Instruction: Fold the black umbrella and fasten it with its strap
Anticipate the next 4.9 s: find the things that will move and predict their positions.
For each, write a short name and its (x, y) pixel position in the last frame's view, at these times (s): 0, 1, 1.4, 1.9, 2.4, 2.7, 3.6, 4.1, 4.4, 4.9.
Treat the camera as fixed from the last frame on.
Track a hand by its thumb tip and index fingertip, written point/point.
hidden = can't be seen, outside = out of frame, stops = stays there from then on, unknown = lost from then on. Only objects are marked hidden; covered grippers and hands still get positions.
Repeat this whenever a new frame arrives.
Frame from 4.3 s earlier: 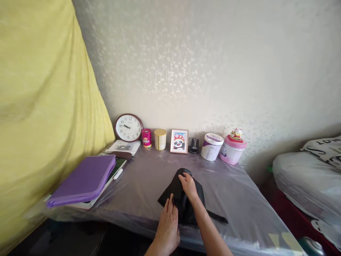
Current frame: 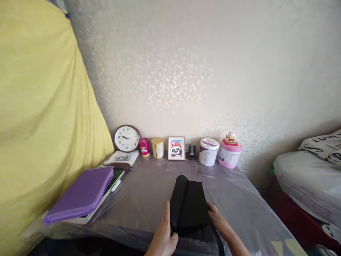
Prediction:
right hand: (201, 210)/(197, 203) (174, 184)/(173, 184) (174, 187)/(174, 184) (172, 189)/(168, 192) (176, 191)/(172, 191) (177, 183)/(173, 184) (206, 196)/(204, 197) (195, 198)/(194, 193) (178, 190)/(179, 185) (170, 192)/(172, 187)

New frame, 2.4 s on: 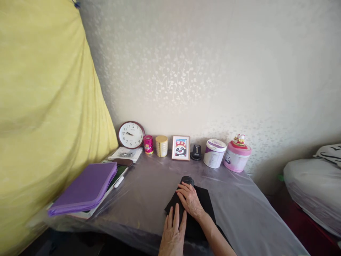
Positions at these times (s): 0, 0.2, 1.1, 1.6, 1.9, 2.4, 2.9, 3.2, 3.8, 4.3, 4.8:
left hand: (176, 235)/(185, 211) (175, 242)/(184, 210) (171, 241)/(179, 208) (170, 242)/(178, 208) (172, 243)/(177, 210) (173, 234)/(174, 212) (172, 238)/(178, 209) (171, 236)/(175, 209) (171, 235)/(172, 208) stops
right hand: (179, 193)/(175, 192) (181, 184)/(177, 185) (212, 200)/(209, 201) (200, 202)/(199, 197) (182, 192)/(183, 186) (174, 193)/(175, 188) (170, 195)/(168, 200) (171, 200)/(166, 200) (175, 186)/(172, 190) (183, 176)/(182, 175) (208, 199)/(206, 201)

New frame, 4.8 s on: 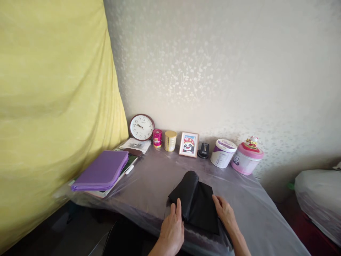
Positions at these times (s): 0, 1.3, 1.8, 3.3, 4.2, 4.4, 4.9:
left hand: (178, 222)/(179, 199) (177, 222)/(178, 206) (187, 222)/(190, 202) (176, 226)/(183, 199) stops
right hand: (214, 197)/(212, 199) (178, 184)/(180, 179) (177, 186)/(174, 187) (189, 172)/(186, 171) (209, 197)/(209, 196) (206, 194)/(207, 194) (200, 189)/(199, 187)

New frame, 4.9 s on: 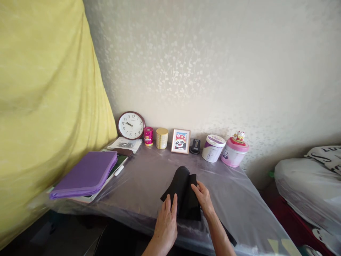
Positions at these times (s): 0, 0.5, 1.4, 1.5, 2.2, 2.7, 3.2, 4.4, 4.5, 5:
left hand: (167, 222)/(175, 196) (167, 223)/(174, 199) (173, 217)/(176, 199) (179, 217)/(181, 200) (166, 219)/(174, 196) (166, 223)/(175, 195) (166, 219)/(175, 195) (167, 222)/(174, 195) stops
right hand: (192, 184)/(191, 182) (179, 179)/(181, 174) (175, 182)/(171, 183) (174, 182)/(171, 184) (177, 182)/(172, 181) (179, 169)/(176, 168) (200, 183)/(197, 184) (183, 181)/(184, 176) (182, 181)/(184, 175) (178, 180)/(180, 175)

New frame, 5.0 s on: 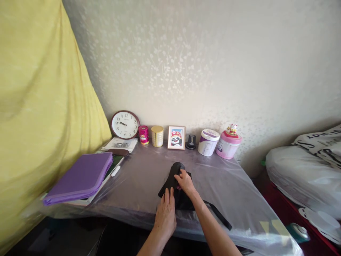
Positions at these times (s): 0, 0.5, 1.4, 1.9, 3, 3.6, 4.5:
right hand: (175, 175)/(177, 170) (173, 176)/(173, 170) (172, 179)/(169, 177) (171, 181)/(168, 180) unknown

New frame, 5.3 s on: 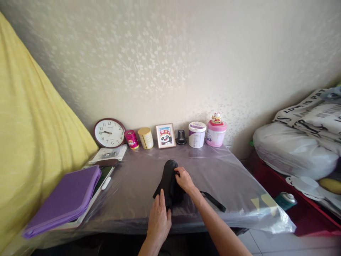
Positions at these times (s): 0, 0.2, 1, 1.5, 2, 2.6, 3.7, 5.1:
black folding umbrella: (169, 185) (169, 185) (166, 184) (164, 184) stops
left hand: (165, 209)/(162, 190) (164, 209)/(161, 190) (161, 205)/(158, 190) (159, 205)/(152, 188) (158, 209)/(158, 188) (158, 208)/(157, 190) stops
right hand: (178, 176)/(173, 170) (178, 176)/(171, 169) (165, 173)/(161, 175) (160, 175)/(158, 177) (160, 176)/(158, 178) (160, 173)/(157, 172) unknown

